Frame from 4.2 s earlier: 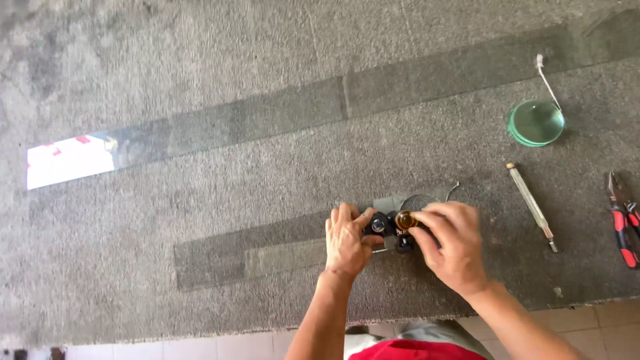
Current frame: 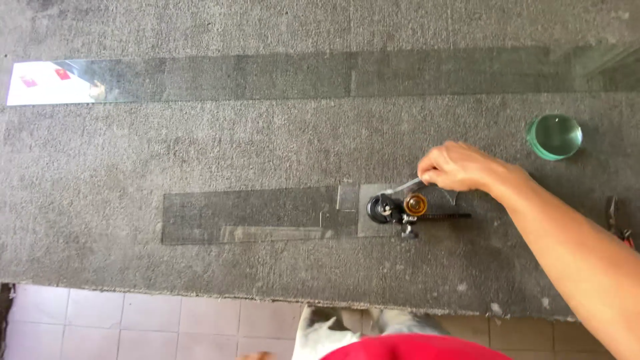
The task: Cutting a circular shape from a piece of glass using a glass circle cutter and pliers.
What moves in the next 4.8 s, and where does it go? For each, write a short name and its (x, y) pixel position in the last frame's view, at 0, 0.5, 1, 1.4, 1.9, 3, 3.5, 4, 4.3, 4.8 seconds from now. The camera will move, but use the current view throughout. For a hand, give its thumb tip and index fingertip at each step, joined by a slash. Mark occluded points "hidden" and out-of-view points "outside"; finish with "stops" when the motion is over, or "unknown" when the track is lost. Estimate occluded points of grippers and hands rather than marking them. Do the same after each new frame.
black circle cutter with orange cap: (402, 209) (402, 209) (402, 209) (402, 209) (402, 209) hidden hidden (400, 249) (413, 215) (392, 244)
thin white-tipped oil swab: (406, 186) (416, 186) (397, 185) (408, 193) (458, 93) (496, 102) stops
right hand: (427, 180)/(428, 181) (434, 184)/(432, 187) (423, 180)/(423, 183) (431, 188)/(434, 190) (458, 107)/(470, 105) (482, 292)/(480, 292) unknown

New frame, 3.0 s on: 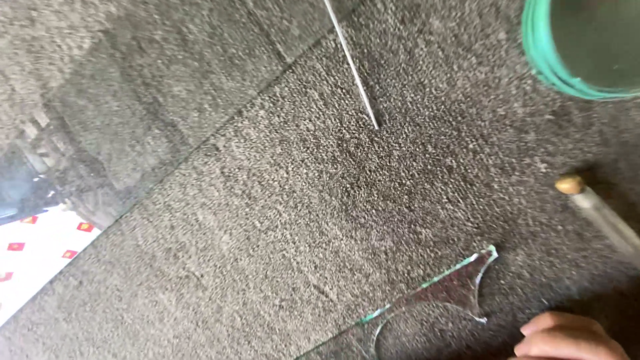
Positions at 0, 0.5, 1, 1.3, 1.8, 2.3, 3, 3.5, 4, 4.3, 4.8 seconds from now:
black circle cutter with orange cap: hidden hidden outside outside outside outside (437, 308) outside outside (391, 358) (229, 243)
pen-style glass cutter with brass end: (612, 222) (612, 222) (612, 222) (612, 222) (612, 222) (612, 222) (612, 222) (612, 222) (612, 222) outside outside

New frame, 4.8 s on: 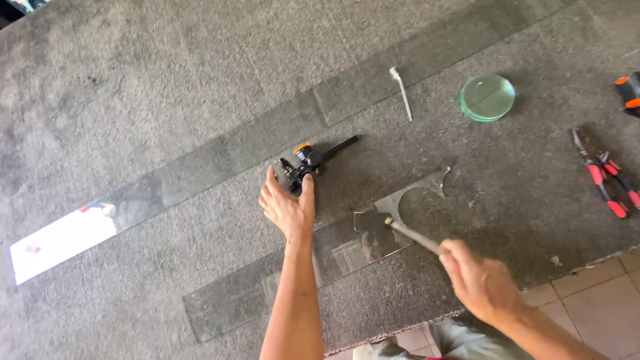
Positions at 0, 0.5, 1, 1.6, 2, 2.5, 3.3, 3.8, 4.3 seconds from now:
pen-style glass cutter with brass end: (424, 241) (412, 238) (461, 246) (413, 234) (408, 221) (407, 224) (423, 245) (460, 248) (472, 226)
short clear glass strip: (320, 255) (320, 255) (320, 255) (320, 255) (320, 255) (320, 255) (320, 255) (320, 255) (338, 244)
left hand: (306, 180)/(269, 170) (267, 226)/(227, 219) (279, 221)/(243, 214) (280, 220)/(245, 214) (278, 222)/(243, 215) (276, 219)/(242, 213) (276, 216)/(241, 210) (265, 229)/(230, 222) (356, 265)/(368, 261)
right hand: (445, 256)/(448, 247) (425, 260)/(429, 250) (415, 253)/(419, 249) (376, 227)/(380, 224) (366, 215)/(372, 217) (366, 219)/(374, 223) (378, 236)/(387, 239) (428, 245)/(426, 241) (458, 231)/(446, 220)

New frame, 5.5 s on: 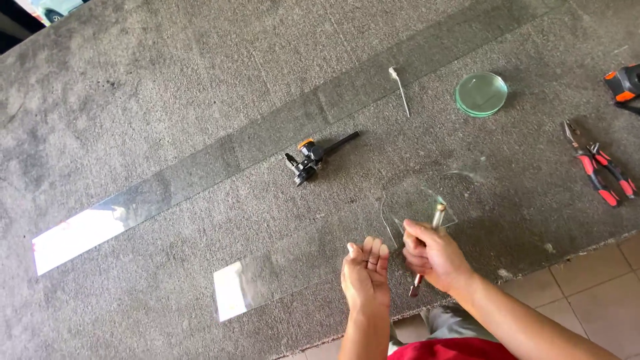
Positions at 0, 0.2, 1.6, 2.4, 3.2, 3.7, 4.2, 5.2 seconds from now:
pen-style glass cutter with brass end: (428, 250) (447, 258) (555, 186) stops
red and black pliers: (596, 163) (596, 163) (593, 199) (499, 348) (488, 350) outside (487, 353) outside
short clear glass strip: (325, 255) (324, 261) (342, 263) stops
clear round glass disc: (413, 207) (421, 213) (437, 258) (451, 270) (458, 269) (444, 267) (462, 277) (459, 275)
left hand: (347, 245)/(359, 245) (347, 244)/(358, 244) (430, 269)/(426, 263) (451, 279)/(422, 249) (451, 278)/(432, 256) (438, 266)/(434, 254) (455, 272)/(454, 237) (455, 276)/(426, 249)
right hand: (408, 225)/(423, 249) (422, 241)/(440, 261) (598, 217)/(609, 224) outside/(498, 359) outside outside outside outside

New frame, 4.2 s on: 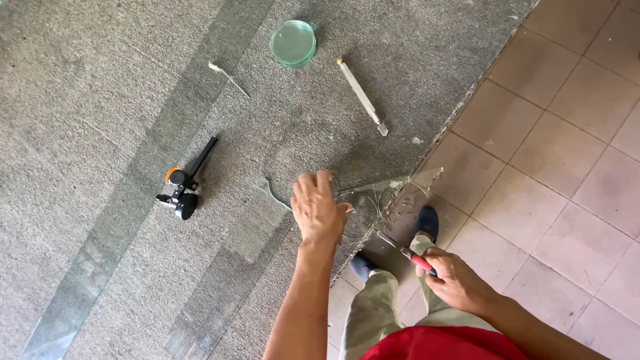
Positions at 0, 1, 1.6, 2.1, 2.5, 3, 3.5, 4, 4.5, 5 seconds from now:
red and black pliers: (414, 257) (450, 254) (512, 260) (416, 253) (413, 251) (454, 257) (480, 208) (491, 144) (436, 65) (433, 57)
clear round glass disc: (357, 210) (354, 210) (353, 210) (355, 207) (356, 206) (349, 200) (345, 183) (290, 134) (298, 64) (294, 45)
left hand: (350, 209)/(333, 179) (351, 213)/(315, 205) (347, 203)/(343, 196) (354, 203)/(321, 170) (356, 203)/(321, 169) (351, 198)/(322, 172) (329, 181)/(325, 185) (279, 133)/(280, 132) (288, 82)/(274, 76) (321, 63)/(255, 22)
right hand: (428, 276)/(423, 272) (466, 275)/(460, 270) (522, 283)/(510, 273) (432, 271)/(420, 264) (421, 261)/(427, 262) (461, 275)/(461, 273) (479, 224)/(480, 231) (488, 172)/(497, 157) (433, 89)/(444, 69) (432, 79)/(442, 54)

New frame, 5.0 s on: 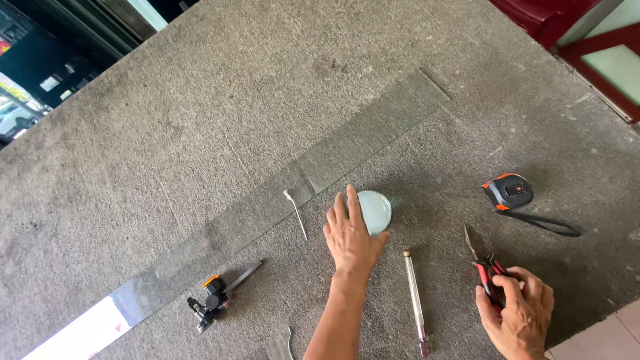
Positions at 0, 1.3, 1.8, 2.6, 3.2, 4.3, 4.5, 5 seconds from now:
black circle cutter with orange cap: (213, 299) (213, 299) (213, 299) (177, 316) (261, 321) outside (279, 357) outside
red and black pliers: (486, 269) (466, 243) (466, 243) (466, 243) (466, 243) (466, 243) (466, 243) hidden
short clear glass strip: (272, 349) (272, 349) (272, 349) (272, 349) outside outside stops
clear round glass disc: (369, 211) (367, 209) (371, 198) (342, 189) stops
left hand: (386, 237)/(346, 184) (382, 246)/(335, 199) (385, 221)/(368, 173) outside (200, 353)/(165, 343) outside/(255, 338) outside/(259, 334) outside/(273, 359)
right hand: (479, 291)/(496, 278) (416, 232)/(410, 208) (435, 282)/(429, 260) (226, 293)/(206, 282) (296, 321)/(303, 317) outside/(328, 352) (331, 343)/(331, 331) (342, 341)/(340, 327)

